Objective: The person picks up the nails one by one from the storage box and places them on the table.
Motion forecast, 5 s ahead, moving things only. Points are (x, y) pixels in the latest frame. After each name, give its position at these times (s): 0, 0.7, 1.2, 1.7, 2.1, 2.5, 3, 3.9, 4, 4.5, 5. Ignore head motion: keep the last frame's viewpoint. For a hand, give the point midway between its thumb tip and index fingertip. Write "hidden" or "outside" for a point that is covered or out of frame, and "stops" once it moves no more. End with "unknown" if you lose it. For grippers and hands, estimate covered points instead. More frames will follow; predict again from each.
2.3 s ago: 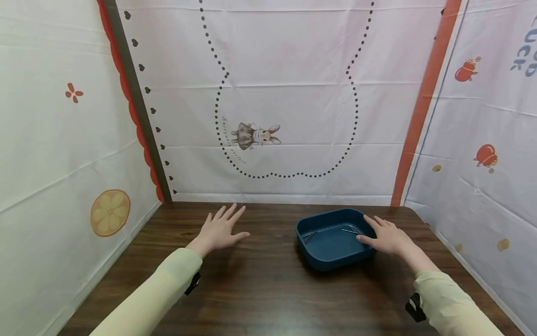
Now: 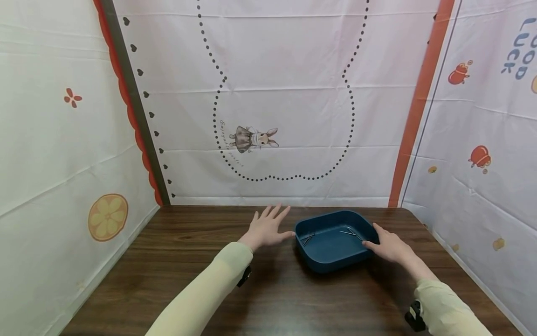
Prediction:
blue plastic storage box: (336, 241) (336, 242) (335, 243) (335, 243) (334, 244) (330, 244) (324, 244) (320, 243) stops
right hand: (367, 234) (370, 237) (372, 237) (373, 238) (372, 237) (370, 238) (367, 241) (361, 241) (360, 241) (359, 243) (357, 246)

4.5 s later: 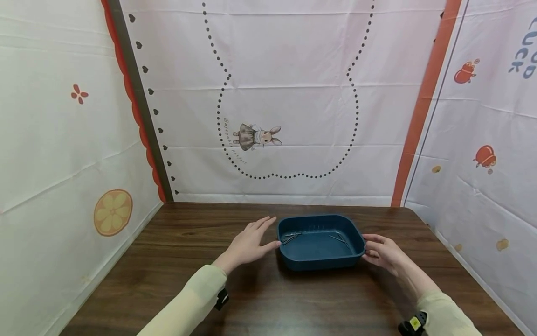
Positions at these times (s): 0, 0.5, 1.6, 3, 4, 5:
blue plastic storage box: (321, 242) (319, 243) (308, 249) (295, 256) (292, 258) (288, 265)
right hand: (361, 242) (360, 245) (351, 252) (336, 257) (334, 259) (331, 266)

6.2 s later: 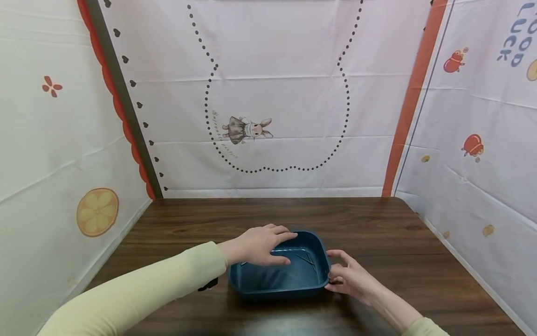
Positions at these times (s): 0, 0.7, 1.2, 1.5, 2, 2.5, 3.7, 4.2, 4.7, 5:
left hand: (290, 249) (296, 253) (302, 258) (306, 255) (307, 256) (310, 259) (310, 265) stops

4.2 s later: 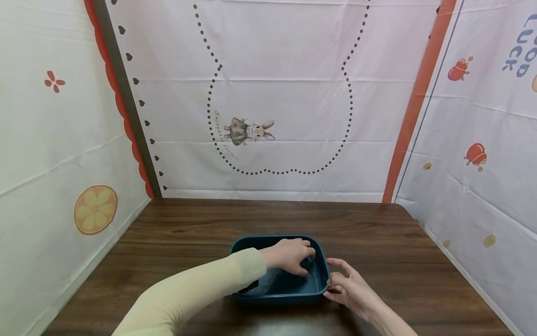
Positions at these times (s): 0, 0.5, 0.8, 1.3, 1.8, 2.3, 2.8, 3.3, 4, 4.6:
left hand: (308, 270) (309, 270) (308, 269) (307, 269) (309, 268) (310, 269) (311, 269) (311, 270) (304, 271) (297, 267)

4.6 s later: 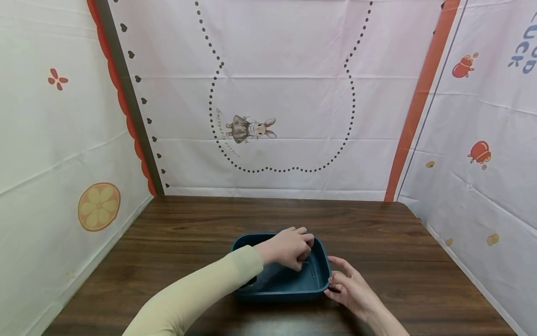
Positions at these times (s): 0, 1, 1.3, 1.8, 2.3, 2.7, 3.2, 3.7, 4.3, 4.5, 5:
metal nail: hidden (290, 243) (285, 235) (276, 226) (261, 225) (251, 225) (238, 228) (227, 238) (214, 248) (210, 251) (206, 258)
left hand: (298, 265) (287, 245) (282, 238) (270, 225) (253, 224) (243, 225) (230, 229) (218, 238) (205, 251) (201, 254) (197, 259)

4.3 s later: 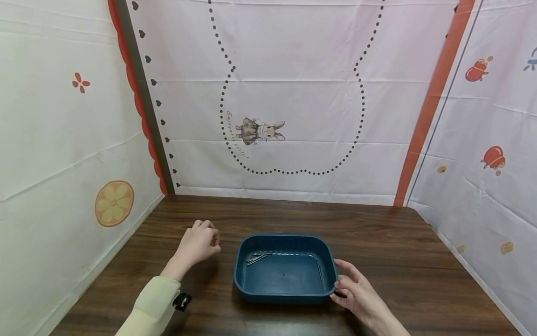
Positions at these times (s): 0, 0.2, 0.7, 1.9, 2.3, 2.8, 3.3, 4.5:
metal nail: (222, 246) (218, 250) (214, 256) (214, 267) stops
left hand: (213, 248) (209, 252) (205, 256) (204, 269) stops

